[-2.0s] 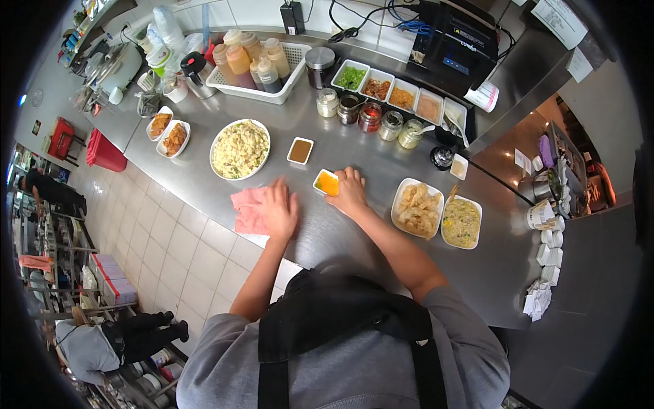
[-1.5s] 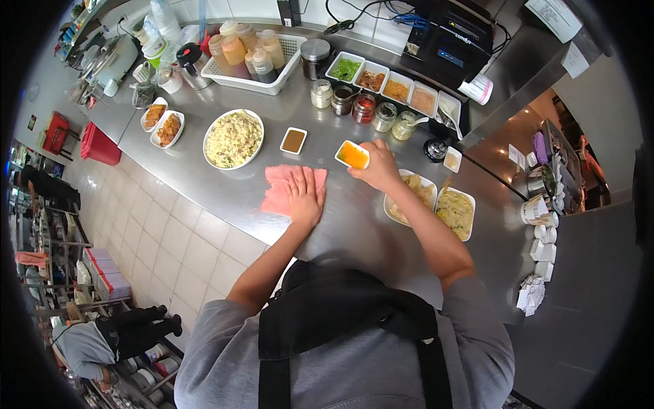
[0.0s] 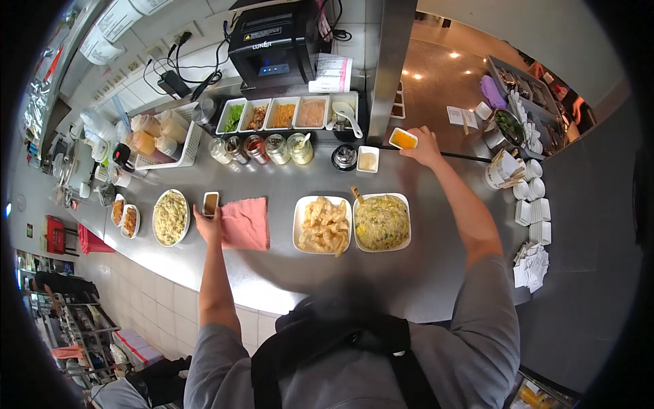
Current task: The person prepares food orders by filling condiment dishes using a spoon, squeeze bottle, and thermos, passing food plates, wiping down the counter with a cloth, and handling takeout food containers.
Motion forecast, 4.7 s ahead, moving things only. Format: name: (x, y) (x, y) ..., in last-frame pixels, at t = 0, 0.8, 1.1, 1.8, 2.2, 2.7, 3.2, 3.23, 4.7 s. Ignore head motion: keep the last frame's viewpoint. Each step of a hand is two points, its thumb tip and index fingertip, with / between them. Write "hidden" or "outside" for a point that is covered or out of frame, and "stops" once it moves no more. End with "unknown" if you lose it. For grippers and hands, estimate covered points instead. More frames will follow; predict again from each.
small dish of orange sauce: (404, 140) (397, 125) (397, 123) (397, 123) (397, 123) (397, 123) (397, 123) (397, 123) hidden
small dish of brown sauce: (211, 202) (210, 206) (213, 201) (304, 166) (373, 191) (411, 153) (396, 139) (396, 140) (377, 145)
left hand: (218, 206)/(193, 204) (220, 209)/(202, 212) (221, 207)/(203, 207) (304, 185)/(289, 159) (366, 213)/(364, 174) (294, 211)/(283, 193) (253, 240)/(246, 229) (253, 238)/(245, 225) (128, 230)/(135, 230)
right hand: (403, 154)/(408, 134) (396, 137)/(404, 113) (396, 135)/(405, 112) (389, 168)/(391, 150) (381, 215)/(376, 172) (410, 168)/(416, 145) (394, 151)/(406, 126) (395, 152)/(407, 126) (175, 238)/(188, 218)

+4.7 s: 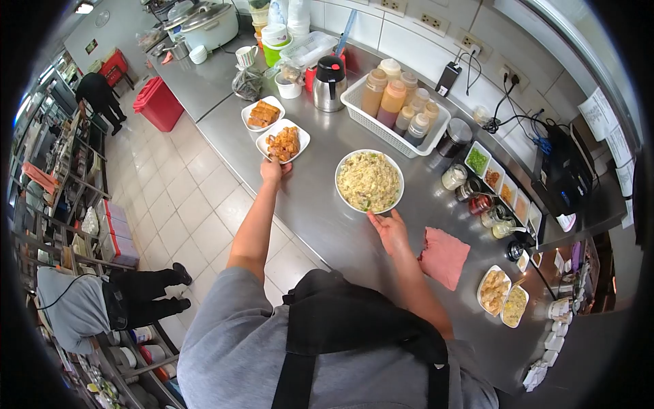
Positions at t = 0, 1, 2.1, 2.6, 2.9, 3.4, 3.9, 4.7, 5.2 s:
pink cloth: (443, 257) (443, 257) (435, 259) (447, 261) (435, 250) (450, 256) (355, 233) stops
round bowl of fried rice: (369, 182) (371, 161) stops
white plate of browned chicken pieces: (283, 142) (393, 236) (427, 195) (427, 195) (427, 195) (427, 195) (427, 195) (442, 266) (458, 304)
white plate of sliced breaded cutlet: (263, 113) (263, 115) (372, 245) (393, 253) (393, 251) (362, 240) (319, 208) (382, 243) (399, 242)
left hand: (273, 149)/(278, 155) (254, 124)/(261, 128) (351, 228)/(353, 222) (382, 229)/(386, 226) (377, 230)/(382, 225) (336, 240)/(339, 232) (293, 222)/(297, 214) (360, 250)/(362, 244) (382, 253)/(381, 248)
right hand: (381, 222)/(392, 208) (410, 256)/(409, 248) (447, 240)/(450, 242) (410, 242)/(414, 239) (450, 230)/(456, 228) (431, 248)/(443, 239) (434, 217)/(431, 218) (447, 287)/(455, 279) (462, 326)/(471, 309)

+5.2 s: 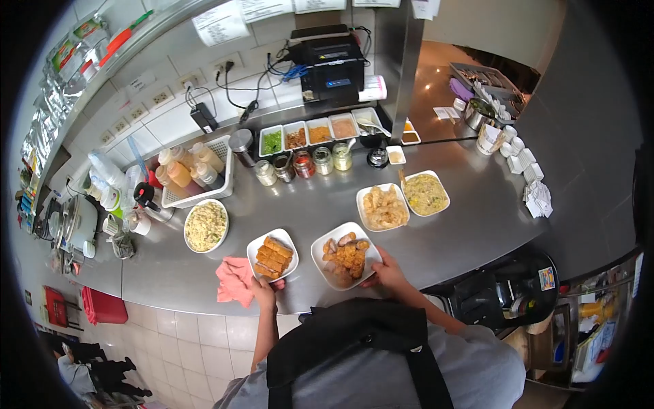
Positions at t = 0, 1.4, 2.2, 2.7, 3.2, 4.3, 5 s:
white plate of browned chicken pieces: (345, 256) (416, 87) stops
square plate of fried rice: (425, 193) (425, 193) (423, 193) (420, 191) (433, 195) (433, 122) (426, 105)
square plate of pale battered pieces: (382, 208) (382, 208) (382, 208) (382, 208) (382, 208) (382, 208) (400, 204)
left hand: (261, 277)/(260, 273) (305, 266)/(294, 253) (337, 281)/(339, 270) (395, 291)/(391, 288) (403, 278)/(400, 278) (362, 236)/(349, 233) (377, 220)/(369, 216)
right hand: (373, 265)/(369, 245) (438, 129)/(433, 131) (441, 197)/(436, 199) (440, 195)/(434, 199) (450, 199)/(445, 202) (444, 128)/(439, 131) (423, 177)/(419, 184)

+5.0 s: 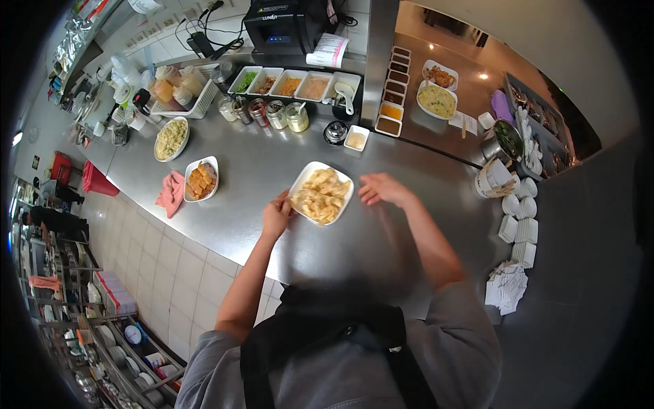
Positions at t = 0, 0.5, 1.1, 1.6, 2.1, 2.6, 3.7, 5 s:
square plate of pale battered pieces: (321, 193) (406, 183) (431, 131) stops
paper order ticket: hidden hidden hidden hidden (310, 215) (303, 226) (307, 223) outside
left hand: (287, 198)/(288, 189) (295, 226)/(298, 213) (280, 230)/(281, 215) outside (305, 224)/(310, 216) (303, 240)/(303, 228) (306, 242)/(304, 226) outside
right hand: (364, 179)/(360, 184) (432, 197)/(424, 197) (443, 147)/(439, 146) (413, 208)/(409, 204) (349, 243)/(343, 235) (322, 241)/(313, 231) (317, 242)/(310, 238) (370, 254)/(364, 249)

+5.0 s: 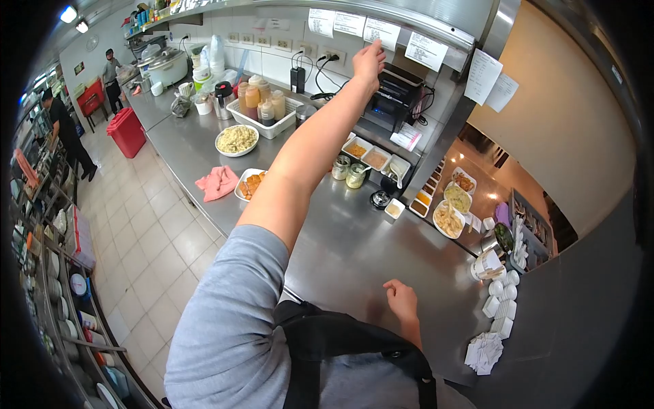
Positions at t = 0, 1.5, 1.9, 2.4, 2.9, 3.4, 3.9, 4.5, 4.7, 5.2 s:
pink cloth: (217, 183) (219, 182) (254, 223) (265, 220) (282, 186) (318, 232) (321, 225) (294, 248) (319, 267) (354, 298)
white plate of sliced breaded cutlet: (251, 185) (251, 185) (251, 185) (257, 189) (264, 208) (274, 204) (286, 211) (320, 222) (344, 224) (362, 217)
left hand: (377, 40)/(379, 46) (218, 196)/(219, 187) (241, 210)/(244, 212) (244, 198)/(246, 196) (244, 209)/(252, 209) (253, 211)/(260, 198) (265, 216)/(273, 206) (296, 220)/(306, 221) (323, 225)/(328, 225) (333, 199)/(334, 201)
right hand: (392, 290)/(388, 286) (269, 207)/(275, 206) (262, 216)/(263, 215) (286, 214)/(273, 205) (293, 190)/(285, 179) (327, 214)/(325, 214) (319, 211)/(325, 209) (339, 231)/(325, 220) (351, 265)/(341, 254) (381, 295)/(385, 292)

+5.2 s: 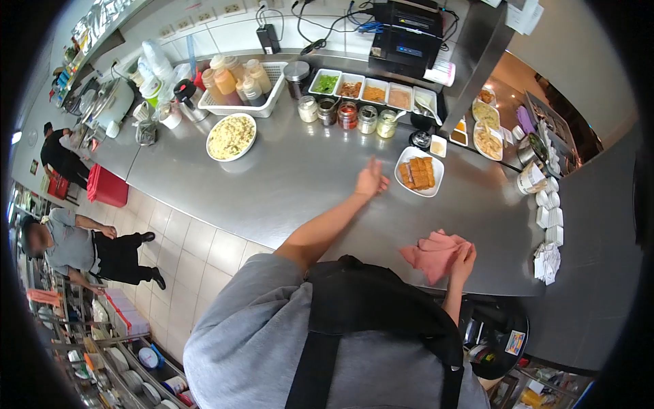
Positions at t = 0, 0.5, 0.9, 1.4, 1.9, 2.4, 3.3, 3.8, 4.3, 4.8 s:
pink cloth: (434, 255) (416, 233) (406, 232) (409, 236) (409, 236) (391, 232) (258, 227) (249, 184) (171, 156) (152, 160)
round bowl of fried rice: (231, 137) (232, 137) (259, 152) (350, 171) (355, 159) stops
left hand: (380, 162)/(378, 162) (236, 148)/(236, 149) (258, 171)/(253, 176) (334, 193)/(330, 192) (357, 202)/(351, 197) (396, 257)/(408, 238) (228, 262)/(215, 239) (182, 281)/(174, 271) (152, 264)/(152, 260) (58, 188)/(55, 188)
right hand: (464, 246)/(463, 239) (399, 231)/(418, 212) (425, 209)/(433, 204) (430, 190)/(428, 187) (424, 211)/(428, 204) (443, 204)/(441, 202) (271, 196)/(252, 202) (243, 184)/(249, 166) (165, 157)/(168, 145) (152, 163)/(151, 153)

